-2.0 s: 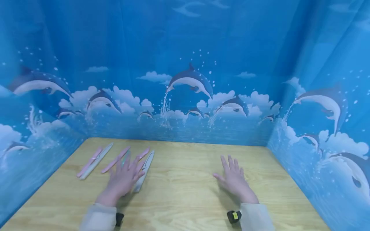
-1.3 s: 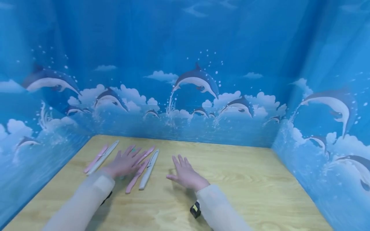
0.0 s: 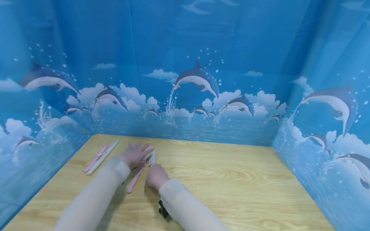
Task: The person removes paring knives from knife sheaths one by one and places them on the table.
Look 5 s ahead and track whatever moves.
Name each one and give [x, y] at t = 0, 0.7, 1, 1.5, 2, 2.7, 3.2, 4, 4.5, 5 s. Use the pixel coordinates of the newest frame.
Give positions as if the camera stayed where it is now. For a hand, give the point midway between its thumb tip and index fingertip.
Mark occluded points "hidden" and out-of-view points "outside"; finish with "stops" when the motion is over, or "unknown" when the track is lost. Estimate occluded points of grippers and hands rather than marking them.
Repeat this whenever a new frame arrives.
white-handled paring knife: [151, 166] [163, 164] [166, 162] [176, 160] [187, 166] [198, 176] stops
white knife sheath: [152, 157] [155, 159] [159, 157] [165, 157] [173, 164] [184, 176] stops
left hand: [150, 153] [154, 159] [158, 159] [162, 159] [170, 169] [185, 180] [188, 180] stops
right hand: [151, 179] [164, 169] [167, 166] [175, 166] [187, 171] [199, 180] stops

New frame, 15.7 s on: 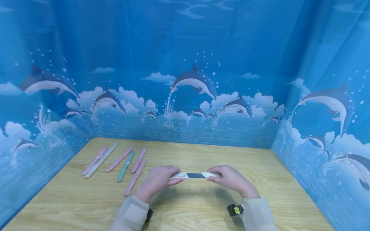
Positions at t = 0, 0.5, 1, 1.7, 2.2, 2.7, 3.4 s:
white-handled paring knife: [205, 175] [210, 174] [212, 173] [222, 165] [230, 158] [242, 156] [249, 167]
white knife sheath: [177, 176] [176, 174] [175, 173] [174, 171] [179, 165] [199, 159] [213, 170]
left hand: [181, 178] [179, 176] [179, 175] [176, 173] [178, 166] [198, 164] [211, 173]
right hand: [205, 177] [210, 175] [212, 175] [224, 166] [233, 160] [247, 162] [253, 173]

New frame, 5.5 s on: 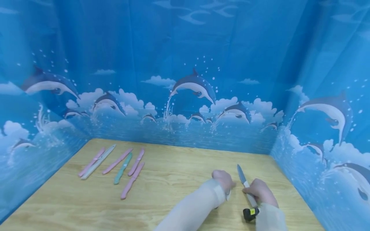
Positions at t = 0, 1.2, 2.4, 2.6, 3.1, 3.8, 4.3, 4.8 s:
white knife sheath: [229, 194] [227, 187] stops
pink paring knife in sheath: [133, 180] [133, 180] [133, 180] [133, 180] [134, 179] [136, 175] [149, 172] [161, 171]
left hand: [231, 185] [172, 153] [135, 171] [135, 175] [135, 180] [140, 171] [149, 173] [161, 174]
right hand: [247, 193] [246, 193] [246, 193] [246, 193] [246, 193] [248, 190] [240, 171] [223, 166]

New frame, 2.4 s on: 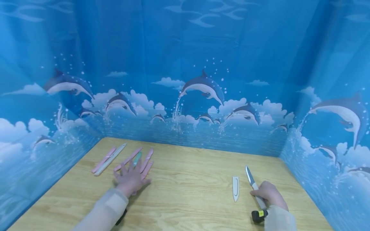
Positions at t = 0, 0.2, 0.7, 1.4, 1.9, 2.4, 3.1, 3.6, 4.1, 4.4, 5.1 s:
pink paring knife in sheath: [144, 175] [144, 175] [144, 176] [146, 172] [159, 170] [170, 170] [185, 174] [191, 180] [195, 182] stops
left hand: [145, 169] [145, 173] [145, 178] [149, 169] [158, 172] [170, 172] [184, 178] [191, 184] [194, 185] stops
right hand: [254, 195] [254, 194] [255, 195] [256, 191] [249, 172] [231, 166] [210, 168] [202, 174] [199, 181] [198, 185] [198, 185]

